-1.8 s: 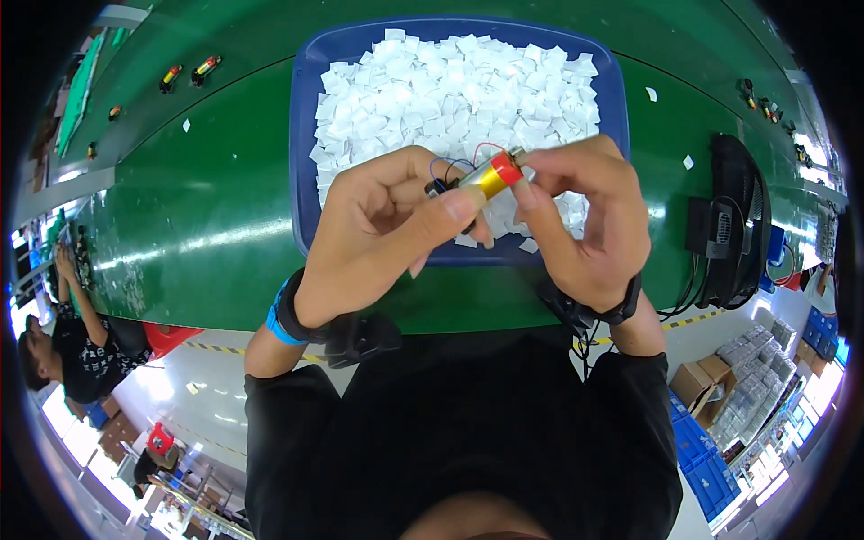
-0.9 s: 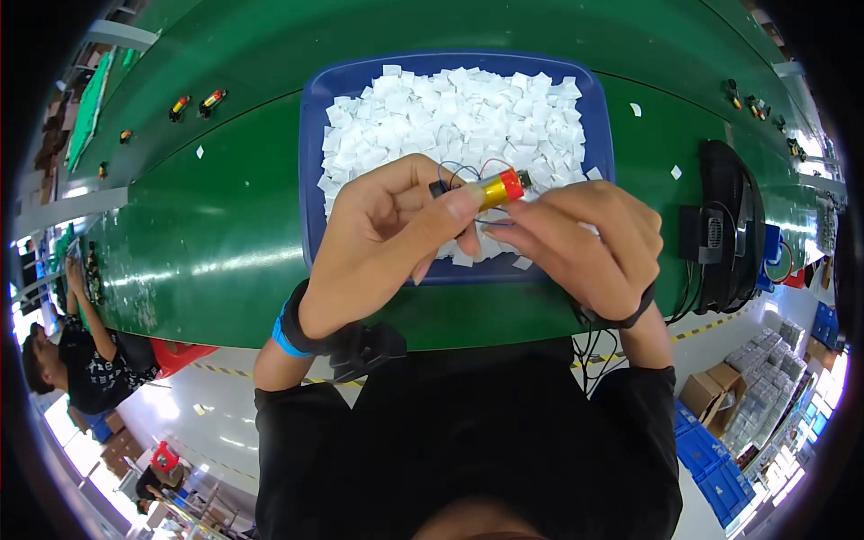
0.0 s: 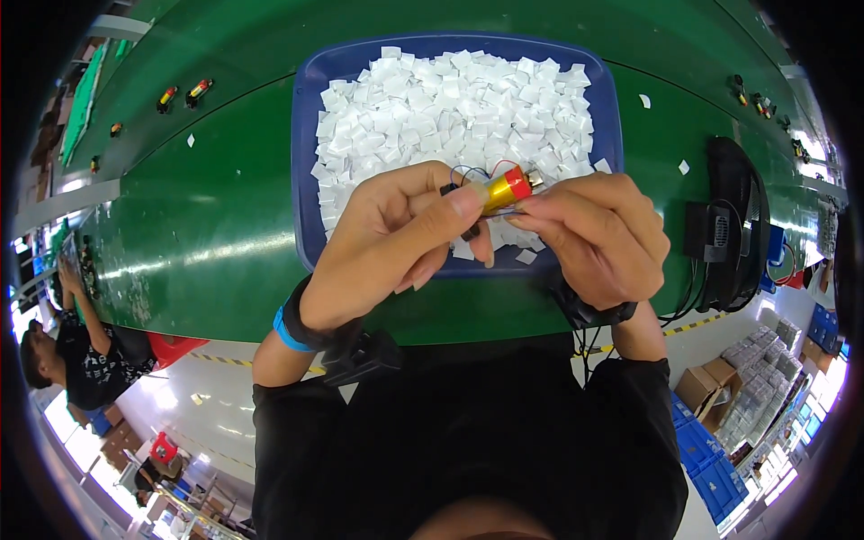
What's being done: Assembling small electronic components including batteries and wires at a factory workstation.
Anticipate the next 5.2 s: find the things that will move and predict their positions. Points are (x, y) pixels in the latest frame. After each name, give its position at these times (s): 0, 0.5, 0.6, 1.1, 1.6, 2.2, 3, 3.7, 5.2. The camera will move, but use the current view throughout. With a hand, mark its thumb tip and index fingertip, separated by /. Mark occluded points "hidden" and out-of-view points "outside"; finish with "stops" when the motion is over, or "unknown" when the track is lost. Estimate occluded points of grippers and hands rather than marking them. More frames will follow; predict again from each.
gold battery and circuit board assembly: (494, 193) (498, 200) (500, 200) (497, 197) (495, 198) (500, 212) (491, 205) (492, 207) (499, 207)
left hand: (473, 193)/(478, 217) (477, 197)/(487, 229) (478, 193)/(488, 226) (476, 189)/(485, 223) (482, 197)/(481, 192) (498, 234)/(486, 197) (485, 224)/(483, 192) (490, 232)/(495, 191) (497, 223)/(497, 186)
right hand: (516, 216)/(535, 195) (520, 213)/(543, 197) (521, 213)/(548, 190) (522, 214)/(516, 155) (524, 218)/(516, 175) (521, 204)/(517, 169) (527, 224)/(522, 201) (526, 209)/(534, 195) (534, 201)/(530, 185)

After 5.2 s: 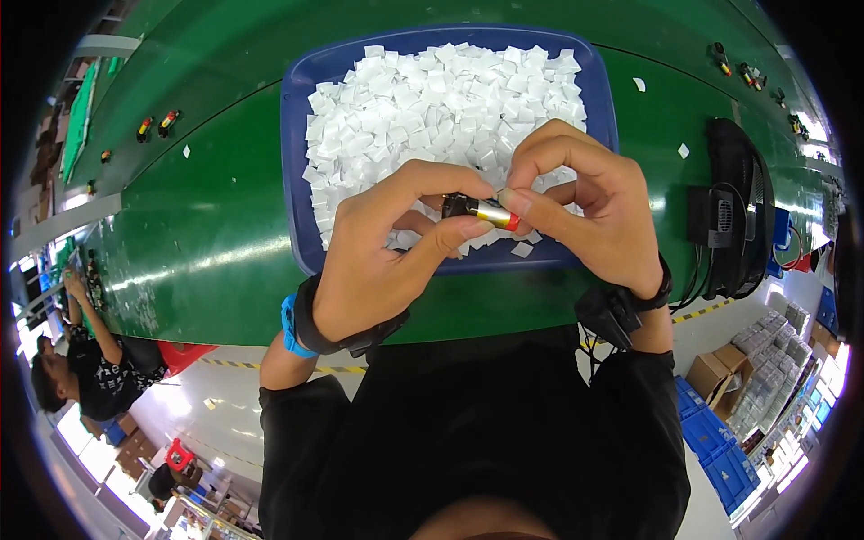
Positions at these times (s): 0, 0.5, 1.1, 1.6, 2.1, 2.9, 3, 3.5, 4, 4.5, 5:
gold battery and circuit board assembly: (481, 211) (485, 207) (471, 183) (471, 191) (477, 200) (481, 205) (484, 208) (492, 216) (490, 209) stops
left hand: (478, 228)/(478, 189) (481, 219)/(482, 182) (461, 190)/(456, 158) (464, 202)/(458, 166) (472, 216)/(469, 179) (480, 220)/(475, 178) (480, 221)/(471, 171) (488, 230)/(480, 177) (488, 224)/(482, 176) (492, 226)/(486, 176) (495, 226)/(483, 173)
right hand: (518, 202)/(513, 185) (518, 193)/(510, 172) (517, 195)/(501, 161) (500, 219)/(481, 166) (517, 181)/(511, 176) (510, 194)/(506, 180) (514, 195)/(509, 183) (518, 207)/(507, 209) (511, 201)/(508, 151) (510, 201)/(508, 154) (519, 190)/(510, 170)

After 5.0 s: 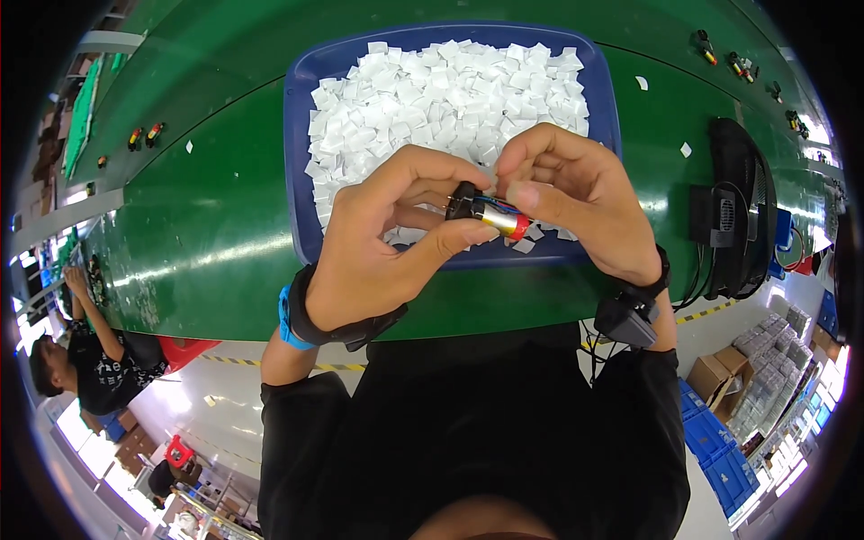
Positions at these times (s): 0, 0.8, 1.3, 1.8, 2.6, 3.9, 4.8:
gold battery and circuit board assembly: (487, 213) (501, 228) (497, 226) (487, 178) (493, 163) (437, 217) (473, 230)
left hand: (487, 233)/(476, 177) (493, 250)/(492, 194) (493, 243)/(496, 186) (489, 202)/(478, 149) (489, 153)/(491, 145) (447, 243)/(463, 229) (442, 203)/(454, 266)
right hand: (512, 196)/(503, 174) (509, 218)/(497, 169) (506, 216)/(497, 156) (522, 187)/(517, 157) (515, 186)/(514, 139) (474, 237)/(467, 219) (470, 263)/(471, 201)

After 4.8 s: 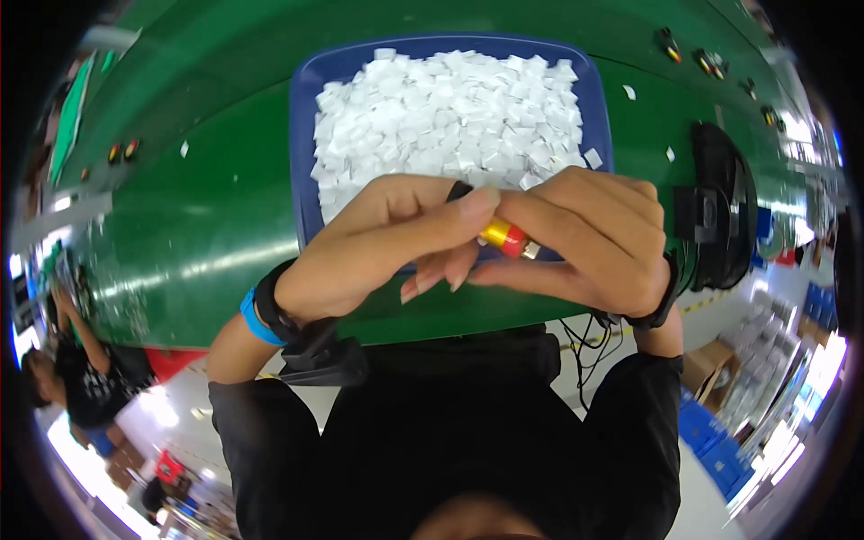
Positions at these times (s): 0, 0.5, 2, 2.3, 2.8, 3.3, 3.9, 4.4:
gold battery and circuit board assembly: (494, 229) (479, 166) (245, 26) stops
gold battery and circuit board assembly: (670, 46) (670, 46) (647, 37) (650, 41) (475, 94) (468, 97) (449, 110) (456, 93)
left hand: (485, 201)/(484, 261) (516, 209)/(500, 184) (222, 23)/(207, 41) (251, 3)/(259, 4) (453, 111)/(456, 74) (445, 122)/(445, 95) (462, 154)/(449, 128) (445, 132)/(438, 105)
right hand: (495, 259)/(504, 201) (525, 193)/(508, 164) (658, 36)/(666, 30) (646, 34)/(653, 37) (519, 113)/(518, 97) (519, 126)/(516, 109) (504, 151)/(505, 130) (505, 90)/(501, 52)

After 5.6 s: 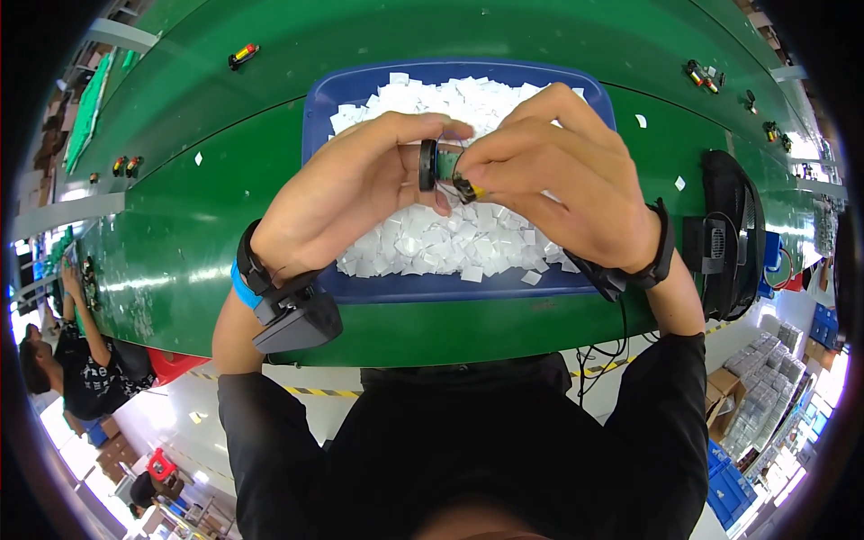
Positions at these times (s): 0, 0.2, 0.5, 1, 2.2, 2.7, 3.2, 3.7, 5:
gold battery and circuit board assembly: (452, 174) (461, 172) (461, 156) (471, 132) (468, 143) (477, 156) (463, 141) (454, 152) (269, 21)
gold battery and circuit board assembly: (694, 73) (694, 73) (694, 73) (694, 73) (694, 73) (694, 73) (694, 73) (694, 73) (663, 58)
left hand: (428, 114)/(464, 142) (443, 139)/(470, 137) (450, 176)/(464, 140) (471, 169)/(468, 110) (459, 177)/(455, 107) (455, 174)/(468, 116) (468, 168)/(481, 130) (476, 165)/(474, 138) (449, 94)/(456, 88)
right hand: (488, 193)/(481, 173) (498, 191)/(491, 157) (496, 179)/(489, 149) (512, 152)/(522, 114) (504, 160)/(517, 106) (504, 158)/(514, 89) (498, 171)/(491, 118) (489, 175)/(490, 134) (671, 49)/(682, 48)

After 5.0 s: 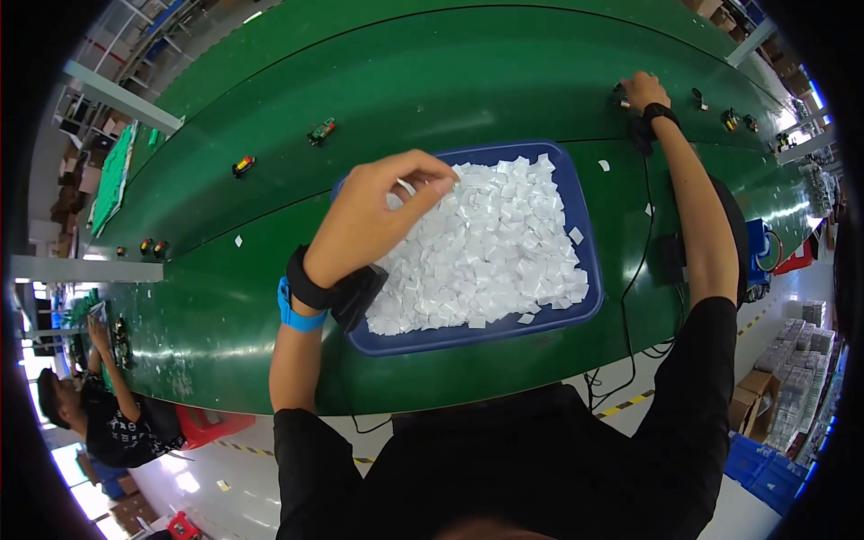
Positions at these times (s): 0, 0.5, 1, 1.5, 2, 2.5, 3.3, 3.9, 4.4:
gold battery and circuit board assembly: (621, 96) (552, 75) (459, 178) (457, 182) (457, 185) (470, 187) (484, 244) (490, 244) (462, 197)
left hand: (441, 186)/(446, 179) (444, 188)/(443, 173) (439, 194)/(438, 174) (444, 185)/(453, 194) (458, 216)/(448, 198) (457, 216)/(451, 193) (467, 234)/(469, 230) (467, 235)/(466, 227) (445, 184)/(450, 186)
right hand: (626, 84)/(637, 80) (564, 83)/(565, 71) (482, 182)/(477, 171) (504, 202)/(488, 192) (490, 192)/(494, 181) (508, 168)/(504, 158) (485, 222)/(481, 208) (482, 210)/(484, 202) (487, 214)/(480, 186)

